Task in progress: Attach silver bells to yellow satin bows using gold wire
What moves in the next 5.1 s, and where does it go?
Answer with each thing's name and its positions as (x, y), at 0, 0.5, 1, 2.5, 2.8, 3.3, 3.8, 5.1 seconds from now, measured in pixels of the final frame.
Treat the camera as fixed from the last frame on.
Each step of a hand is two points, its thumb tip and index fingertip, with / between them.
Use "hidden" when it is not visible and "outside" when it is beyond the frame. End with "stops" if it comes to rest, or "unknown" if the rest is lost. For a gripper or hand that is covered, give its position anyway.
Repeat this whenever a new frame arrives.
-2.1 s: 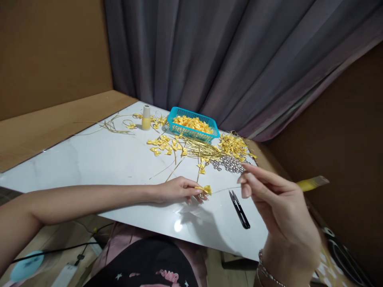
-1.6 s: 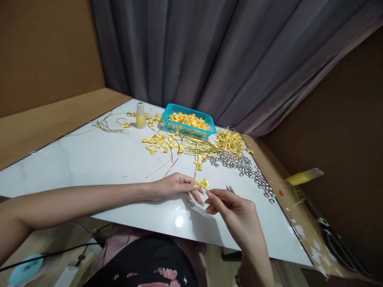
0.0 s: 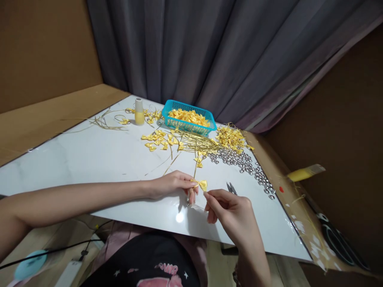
yellow satin bow: (200, 184) (200, 183) (200, 184) (200, 184) (199, 184) (199, 186) (198, 181) (203, 199)
needle with thread: (202, 190) (202, 190) (202, 190) (200, 191) (199, 189) (198, 190) (195, 191) hidden
left hand: (201, 184)/(198, 195) (201, 183)/(199, 195) (200, 185)/(199, 195) (198, 185)/(195, 196) (195, 185)/(193, 196) (188, 191)/(188, 199) (192, 184)/(188, 193) (194, 198)/(196, 209)
right hand: (207, 193)/(204, 207) (205, 193)/(203, 207) (205, 193)/(203, 206) (206, 196)/(199, 204) (205, 194)/(198, 203) (204, 193)/(196, 201) (201, 194)/(195, 193) (199, 179)/(197, 205)

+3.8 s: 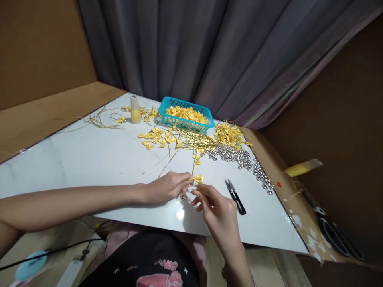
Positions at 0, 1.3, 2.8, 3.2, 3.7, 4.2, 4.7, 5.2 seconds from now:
yellow satin bow: (197, 179) (202, 196) (202, 200) (202, 201) (200, 197) (202, 187) (202, 184) (200, 182)
silver bell: (184, 197) hidden hidden hidden (184, 202) (191, 195) (198, 189) (197, 185)
needle with thread: (193, 188) hidden hidden hidden hidden (216, 170) (252, 161) (271, 175)
left hand: (191, 181)/(187, 191) (192, 196)/(195, 206) (197, 195)/(193, 206) (195, 197)/(193, 208) (194, 192)/(198, 203) (196, 187)/(201, 196) (197, 184)/(201, 195) (196, 182)/(200, 192)
right hand: (200, 191)/(193, 191) (198, 176)/(196, 202) (194, 182)/(202, 200) (195, 184)/(206, 201) (196, 183)/(201, 200) (216, 167)/(227, 186) (252, 161)/(253, 178) (274, 171)/(259, 180)

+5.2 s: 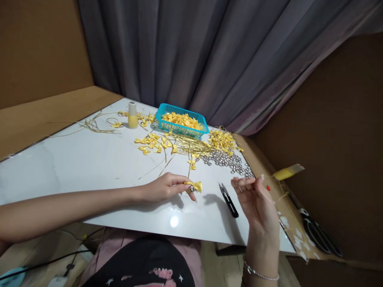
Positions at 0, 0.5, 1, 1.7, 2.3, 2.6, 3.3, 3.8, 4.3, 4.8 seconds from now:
yellow satin bow: (195, 186) (196, 198) (195, 191) (195, 191) (196, 191) (196, 191) (196, 186) (196, 188) (197, 191) (196, 187)
silver bell: (192, 189) (192, 199) (193, 195) (196, 196) (197, 198) (196, 197) (195, 191) (197, 191) (198, 194) (198, 188)
needle with thread: (259, 179) (251, 183) hidden hidden hidden hidden hidden hidden hidden hidden
left hand: (191, 186)/(195, 196) (192, 196)/(192, 212) (191, 194)/(193, 203) (192, 194)/(194, 204) (191, 195)/(194, 204) (190, 194)/(189, 205) (193, 187)/(198, 195) (194, 185)/(197, 197) (196, 188)/(191, 201) (193, 185)/(192, 199)
right hand: (260, 175)/(248, 183) (252, 178)/(247, 198) (193, 198)/(193, 200) (199, 197)/(191, 203) (198, 201)/(198, 201) (197, 203)/(197, 193) (218, 192)/(211, 192) (203, 190)/(195, 199) (193, 199)/(196, 210) (206, 194)/(198, 204)

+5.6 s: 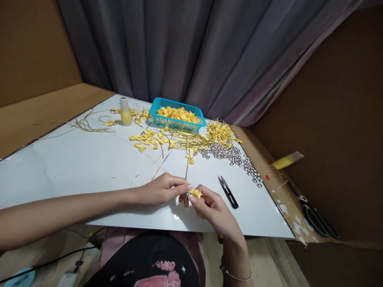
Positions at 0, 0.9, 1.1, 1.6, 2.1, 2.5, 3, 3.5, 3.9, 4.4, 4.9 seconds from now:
yellow satin bow: (194, 193) (195, 199) (196, 198) (196, 199) (196, 198) (196, 198) (193, 200) (192, 193) (190, 194) (194, 198) (192, 201)
left hand: (192, 188)/(189, 203) (192, 191)/(186, 205) (194, 192)/(182, 205) (194, 191)/(183, 204) (192, 191)/(186, 204) (194, 196)/(191, 197) (194, 194)/(189, 198) (195, 188)/(189, 191) (196, 189)/(188, 193) (194, 192)/(190, 196) (194, 195)/(189, 199)
right hand: (189, 195)/(190, 205) (200, 199)/(202, 213) (202, 201)/(202, 209) (200, 190)/(196, 204) (187, 200)/(187, 209) (189, 203)/(200, 212) (189, 206)/(198, 212) (193, 201)/(195, 206) (199, 195)/(198, 205) (190, 208)/(197, 210) (189, 205)/(191, 207)

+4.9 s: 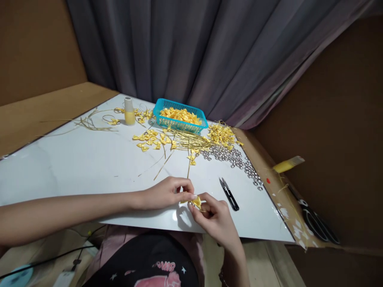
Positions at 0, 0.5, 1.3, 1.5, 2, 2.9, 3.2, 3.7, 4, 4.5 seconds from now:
yellow satin bow: (194, 202) (200, 189) (191, 179) (193, 180) (195, 200) (191, 179) (189, 178) (193, 186) (193, 187) (185, 168)
silver bell: hidden hidden (192, 182) (193, 185) (193, 203) (187, 182) (186, 180) (190, 189) (191, 189) (182, 171)
left hand: (197, 197)/(191, 200) (193, 180)/(193, 183) (195, 182)/(196, 190) (196, 182)/(195, 193) (196, 199)/(196, 209) (188, 173)/(185, 188) (188, 172)/(183, 187) (192, 178)/(182, 191) (192, 179)/(184, 191) (185, 161)/(183, 172)
right hand: (191, 206)/(193, 208) (199, 193)/(199, 196) (197, 192)/(198, 188) (199, 191)/(200, 190) (198, 195)/(203, 211) (198, 192)/(197, 198) (193, 196)/(195, 208) (190, 192)/(194, 188) (189, 192)/(193, 189) (211, 176)/(210, 173)

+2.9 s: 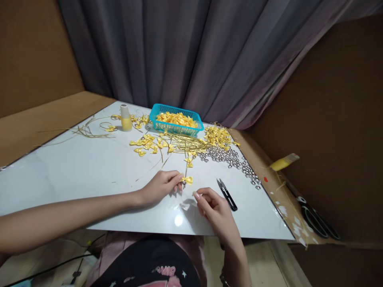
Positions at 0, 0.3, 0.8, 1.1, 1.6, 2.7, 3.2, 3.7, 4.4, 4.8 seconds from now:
yellow satin bow: (187, 181) (186, 180) (189, 188) (190, 189) (182, 170) (176, 176) stops
silver bell: (183, 184) (182, 182) (186, 190) (187, 190) (179, 173) (176, 179) stops
gold wire: hidden hidden hidden hidden hidden (199, 144) (201, 140) (198, 139) (198, 137) (193, 138)
left hand: (184, 175)/(182, 190) (184, 174)/(180, 189) (188, 180)/(179, 193) (188, 181)/(181, 193) (181, 164)/(180, 174) (189, 146)/(202, 148) (196, 140)/(198, 139) (197, 136)/(197, 140) (198, 138)/(195, 144) (192, 139)/(191, 144)
right hand: (194, 193)/(194, 200) (190, 197)/(193, 209) (186, 194)/(191, 189) (185, 194)/(190, 191) (207, 177)/(206, 174) (206, 134)/(201, 135) (204, 136)/(206, 132) (202, 138)/(203, 131) (201, 140)/(200, 134) (198, 141)/(195, 140)

